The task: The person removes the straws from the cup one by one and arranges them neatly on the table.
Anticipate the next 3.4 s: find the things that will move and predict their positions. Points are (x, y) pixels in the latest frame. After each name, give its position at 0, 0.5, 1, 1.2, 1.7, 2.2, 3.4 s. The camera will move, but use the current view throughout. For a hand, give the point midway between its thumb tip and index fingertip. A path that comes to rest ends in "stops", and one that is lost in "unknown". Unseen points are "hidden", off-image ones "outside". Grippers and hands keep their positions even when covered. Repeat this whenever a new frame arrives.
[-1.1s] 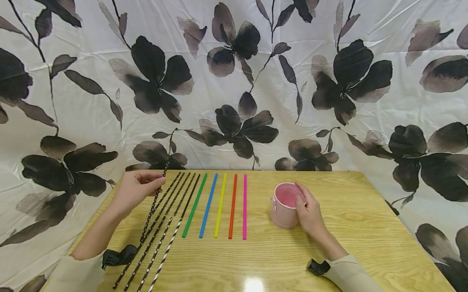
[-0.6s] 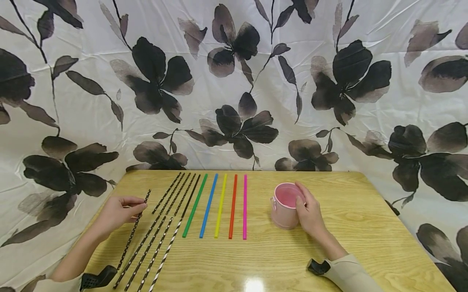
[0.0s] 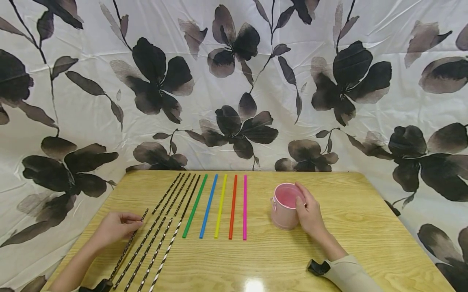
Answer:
left hand: (138, 220) (139, 226) (141, 227) (142, 226) (142, 224) (143, 224) (133, 207)
right hand: (289, 189) (288, 189) (289, 190) (289, 189) (289, 189) (289, 190) (300, 184)

